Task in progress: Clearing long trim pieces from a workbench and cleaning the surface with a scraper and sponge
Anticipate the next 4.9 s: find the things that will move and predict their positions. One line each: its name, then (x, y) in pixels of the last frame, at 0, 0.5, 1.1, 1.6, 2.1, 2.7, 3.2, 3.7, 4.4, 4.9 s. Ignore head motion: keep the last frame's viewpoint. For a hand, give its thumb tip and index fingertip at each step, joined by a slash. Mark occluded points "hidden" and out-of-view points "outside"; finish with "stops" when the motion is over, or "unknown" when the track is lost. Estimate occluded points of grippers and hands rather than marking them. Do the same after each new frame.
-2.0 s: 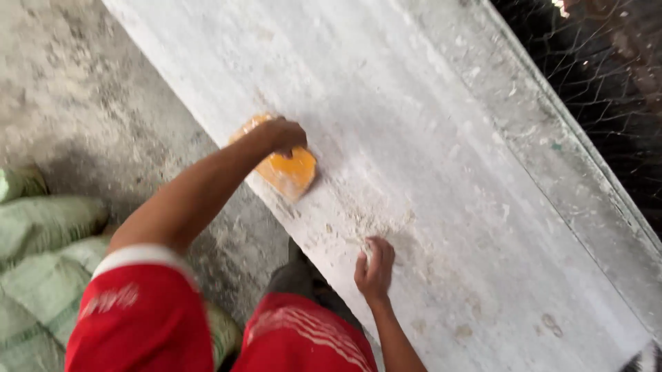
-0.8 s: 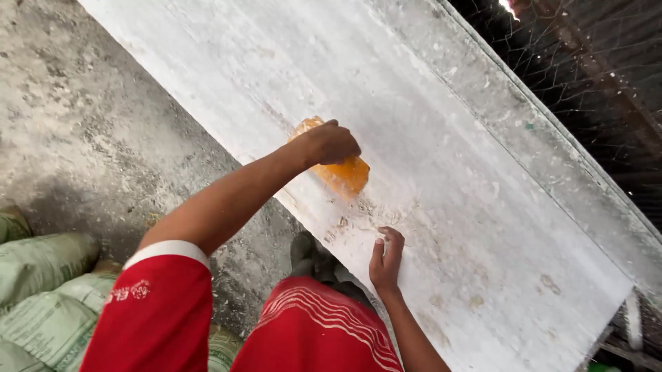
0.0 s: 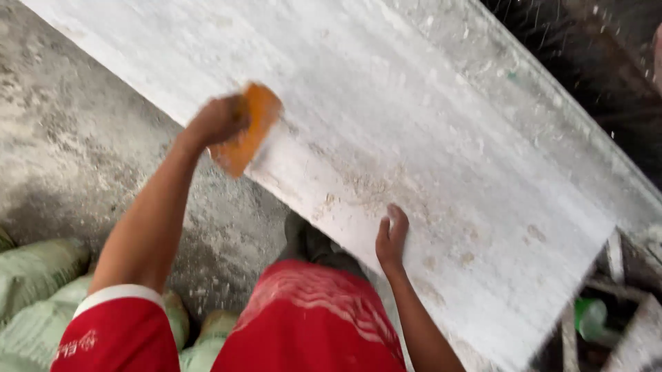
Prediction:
orange plastic scraper: (246, 130) (417, 233) (435, 216) (355, 225) (463, 277) (542, 315) (433, 170) (516, 194) (423, 202) (495, 320)
left hand: (247, 133)/(239, 121) (413, 226)/(409, 214) (446, 231)/(444, 228) (363, 223)/(355, 218) (452, 267)/(464, 267) (549, 313)/(538, 289) (429, 176)/(426, 177) (516, 190)/(512, 191) (436, 202)/(422, 193) (502, 317)/(494, 293)
right hand: (390, 226)/(392, 216) (433, 242)/(438, 233) (471, 283)/(475, 278) outside outside (578, 344)/(571, 337) (569, 327)/(569, 322) (570, 324)/(566, 320) (565, 321)/(563, 318) (557, 312)/(546, 291)

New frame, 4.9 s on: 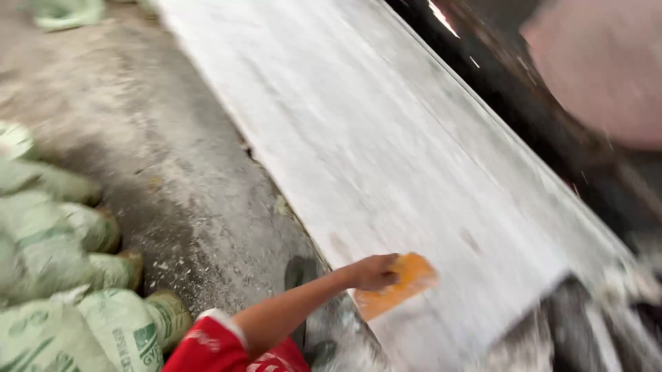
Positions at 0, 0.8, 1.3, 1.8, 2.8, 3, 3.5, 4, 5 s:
orange plastic scraper: (396, 286) (54, 174) (53, 90) outside outside outside outside outside outside
left hand: (401, 278)/(404, 261) (16, 156)/(34, 157) (36, 83)/(49, 93) outside/(55, 7) outside outside outside outside outside
right hand: (493, 345)/(490, 329) (77, 129)/(79, 146) (110, 26)/(124, 43) outside outside outside outside outside outside

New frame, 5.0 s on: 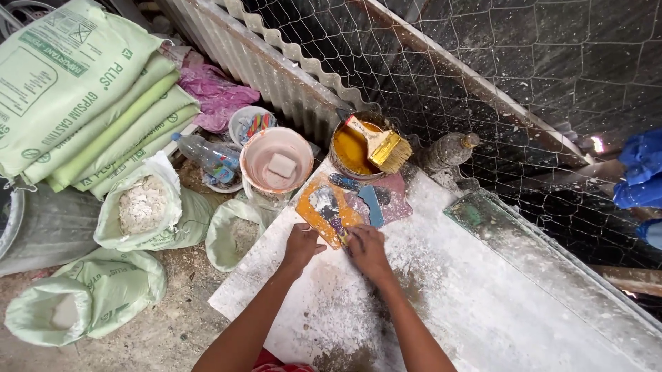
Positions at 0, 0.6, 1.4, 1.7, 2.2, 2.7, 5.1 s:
putty knife with purple and yellow handle: (333, 215) (336, 219) (335, 217) (318, 216) stops
long dark green trim mold: (559, 279) (559, 279) (559, 279) (559, 279) (559, 279) (559, 279) outside
left hand: (314, 230)/(308, 227) (314, 227)/(304, 225) (351, 250)/(335, 242) (317, 250)/(308, 230) (324, 253)/(318, 234) (519, 231)/(500, 217) unknown
right hand: (346, 237)/(348, 231) (389, 218)/(402, 207) (387, 265)/(391, 253) (414, 325)/(420, 310) (451, 337)/(460, 328) (450, 332)/(463, 327) outside

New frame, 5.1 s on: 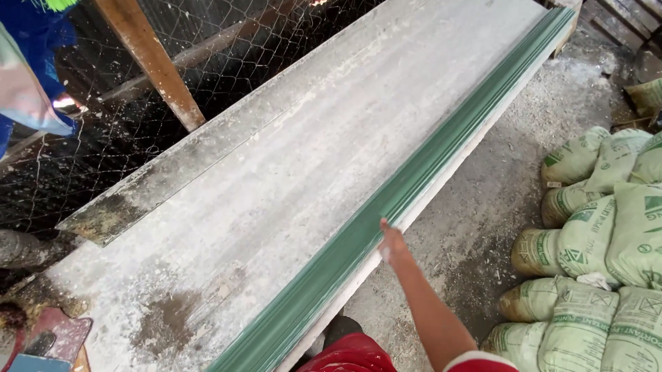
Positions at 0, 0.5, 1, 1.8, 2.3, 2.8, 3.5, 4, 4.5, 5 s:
long dark green trim mold: (398, 198) (397, 204) (395, 206) (385, 221) (384, 222) (382, 212) (339, 237) (189, 311) stops
long olive green trim mold: (233, 126) (233, 126) (233, 126) (233, 126) (233, 126) (233, 126) (233, 126) (233, 126) (210, 110) (210, 126)
right hand: (384, 218)/(394, 231) (394, 239)/(399, 226) (402, 213)/(405, 228) (385, 237)/(380, 248) (390, 234)/(390, 247) (379, 234)/(389, 243) (375, 214)/(381, 210) (214, 222)/(195, 243) (288, 172)/(284, 175) (323, 154)/(320, 159)

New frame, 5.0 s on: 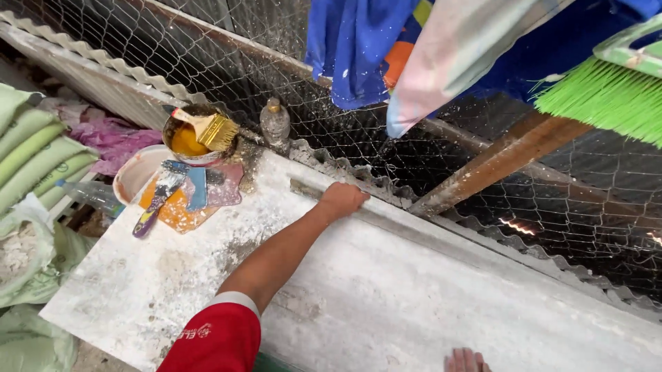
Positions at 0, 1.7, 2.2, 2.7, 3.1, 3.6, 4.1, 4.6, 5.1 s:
long olive green trim mold: (465, 253) outside outside (460, 360) (432, 362) (420, 348) (425, 350) (253, 283) (253, 283)
right hand: (481, 353)/(471, 347) outside outside outside outside outside outside (348, 346)/(341, 349) outside

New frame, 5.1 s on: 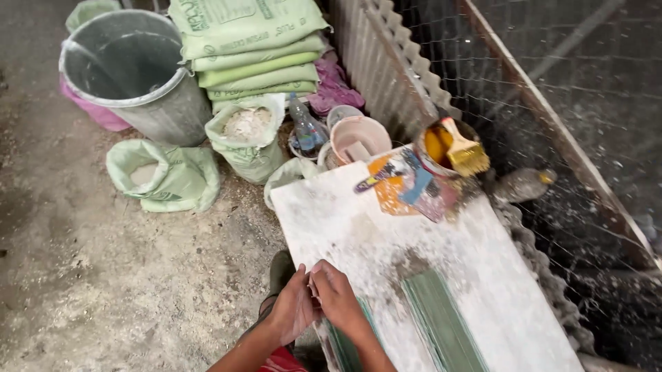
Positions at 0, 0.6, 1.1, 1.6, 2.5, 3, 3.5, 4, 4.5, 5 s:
putty knife with purple and yellow handle: (381, 174) (381, 174) (381, 174) (386, 170) (304, 169) (308, 187) (299, 180) (319, 188) (374, 172) (379, 181)
left hand: (304, 266)/(330, 272) (255, 137)/(253, 132) (283, 178)/(292, 178) (362, 196)/(367, 179) (288, 189)/(298, 175) (302, 221)/(312, 201) (290, 200)/(299, 190) (310, 191)/(313, 179) (351, 179)/(361, 172) (361, 187)/(374, 179)
right hand: (313, 270)/(316, 289) (264, 144)/(282, 146) (348, 166)/(334, 163) (393, 212)/(390, 217) (304, 179)/(307, 185) (306, 196)/(314, 198) (301, 201)/(300, 192) (316, 210)/(326, 209) (352, 219)/(358, 216) (378, 246)/(381, 244)

